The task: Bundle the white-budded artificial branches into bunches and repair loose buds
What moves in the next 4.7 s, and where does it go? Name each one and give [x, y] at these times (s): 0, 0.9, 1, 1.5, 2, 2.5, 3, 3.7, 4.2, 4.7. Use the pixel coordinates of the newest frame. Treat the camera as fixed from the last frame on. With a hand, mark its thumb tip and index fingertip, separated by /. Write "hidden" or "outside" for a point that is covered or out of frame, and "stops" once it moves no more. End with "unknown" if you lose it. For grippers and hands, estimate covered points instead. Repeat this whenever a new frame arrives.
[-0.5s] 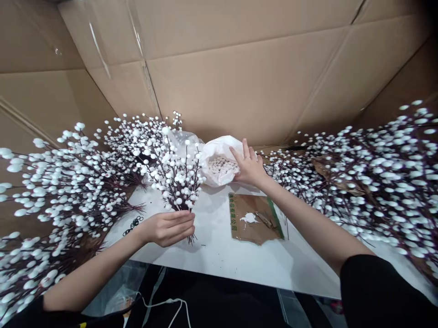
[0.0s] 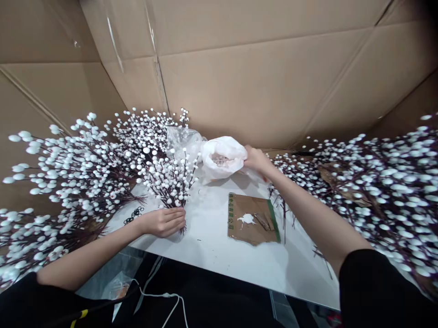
white plastic bag of buds: [223, 158] [231, 153] stops
cardboard glue palette with green print: [253, 219] [253, 219] [253, 219] [250, 218] [243, 214] [245, 213] [239, 212] [233, 217] stops
single white-budded branch: hidden hidden hidden hidden hidden hidden hidden [285, 193] [294, 183] [276, 193]
left hand: [179, 226]/[186, 223] [172, 220]/[182, 221] [171, 221]/[182, 222] [170, 220]/[183, 222] [172, 219]/[184, 220] [176, 223]/[194, 221] [206, 228]/[214, 230] [228, 222]/[233, 221] [231, 212]/[237, 219] [271, 195]/[267, 193]
right hand: [238, 162]/[242, 152] [237, 178]/[244, 153] [244, 180]/[245, 169] [261, 202]/[255, 193] [256, 200]/[248, 192] [262, 197]/[251, 190] [265, 197]/[251, 193] [286, 212]/[286, 220] [296, 208]/[293, 215] [284, 213]/[278, 217]

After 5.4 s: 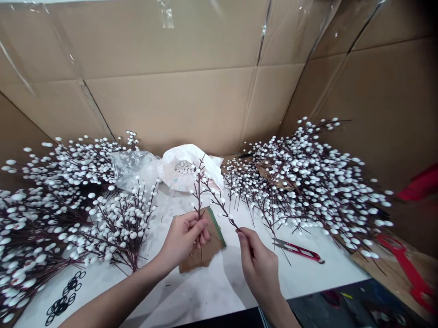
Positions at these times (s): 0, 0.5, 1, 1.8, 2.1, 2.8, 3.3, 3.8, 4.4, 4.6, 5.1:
single white-budded branch: [199, 200] [191, 213] [166, 230] [155, 214] [156, 211] [157, 215] [156, 213] [154, 217] [158, 213] [161, 214] [166, 218]
single white-budded branch: [222, 208] [225, 226] [246, 219] [230, 225] stops
single white-budded branch: hidden hidden hidden hidden [268, 210] [230, 211] [213, 211] stops
left hand: [209, 219]/[207, 231] [200, 237]/[200, 251] [177, 249]/[182, 251] [168, 238]/[173, 235] [170, 233]/[173, 231] [169, 239]/[173, 239] [166, 233]/[169, 238] [164, 239]/[169, 245] [166, 238]/[174, 237] [171, 244]/[178, 242] [174, 246]/[180, 247]
right hand: [240, 236]/[236, 231] [246, 252]/[242, 247] [260, 251]/[255, 248] [260, 213]/[256, 218] [269, 217]/[268, 220] [235, 215]/[236, 215] [207, 183]/[207, 186] [203, 180]/[202, 183] [204, 246]/[198, 225] [205, 240]/[197, 226] [205, 228]/[201, 221]

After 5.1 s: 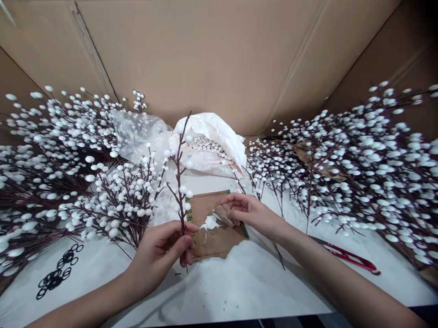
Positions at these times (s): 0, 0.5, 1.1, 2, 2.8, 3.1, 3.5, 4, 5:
single white-budded branch: [180, 196] [186, 199] [188, 202] [194, 201] [198, 205] [198, 206] [202, 206] [202, 204] [211, 213]
small cardboard glue applicator: [224, 215] [237, 206] [247, 204] [226, 212] [213, 224] [221, 218] [228, 211] [223, 224] [218, 238]
left hand: [191, 234]/[198, 235] [194, 235]/[205, 241] [198, 236]/[204, 247] [199, 237]/[202, 247] [202, 238]/[206, 247] [201, 240]/[206, 248] [203, 243]/[206, 250] [197, 232]/[198, 252] [200, 235]/[200, 257]
right hand: [228, 215]/[222, 206] [234, 203]/[232, 196] [243, 198]/[239, 197] [228, 218]/[226, 208] [215, 231]/[212, 219] [222, 225]/[220, 213] [231, 218]/[228, 207] [223, 225]/[224, 218] [219, 242]/[218, 232]

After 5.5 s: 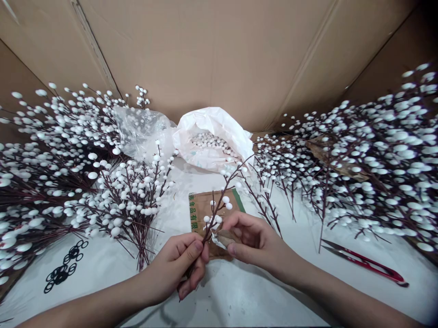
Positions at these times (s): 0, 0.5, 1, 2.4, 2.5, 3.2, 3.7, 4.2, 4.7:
single white-budded branch: [215, 213] [214, 212] [217, 214] [223, 214] [223, 214] [224, 216] [223, 213] [226, 216] [226, 216]
small cardboard glue applicator: [222, 241] [232, 237] [232, 240] [256, 210] [259, 207] [271, 191] [276, 189] [268, 208] [261, 211]
left hand: [205, 236]/[205, 260] [207, 239]/[205, 256] [207, 243]/[206, 259] [209, 247]/[207, 262] [208, 244]/[207, 261] [205, 244]/[206, 265] [204, 244]/[205, 264] [209, 247]/[208, 262] [209, 246]/[207, 263]
right hand: [226, 247]/[228, 237] [235, 239]/[235, 230] [231, 243]/[234, 236] [255, 211]/[255, 210] [259, 209]/[259, 207] [268, 191]/[267, 191] [273, 190]/[271, 191] [262, 210]/[261, 209] [255, 211]/[255, 212]

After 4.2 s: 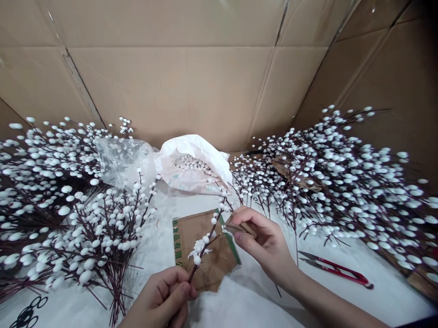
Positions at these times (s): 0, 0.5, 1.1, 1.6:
small cardboard glue applicator: [240, 228] [235, 231] [254, 197] [252, 196]
left hand: [190, 278]/[191, 298] [190, 278]/[190, 299] [185, 271]/[192, 295] [185, 273]/[190, 299]
right hand: [234, 231]/[234, 229] [230, 232]/[230, 233] [249, 196]/[252, 196] [247, 195]/[250, 197]

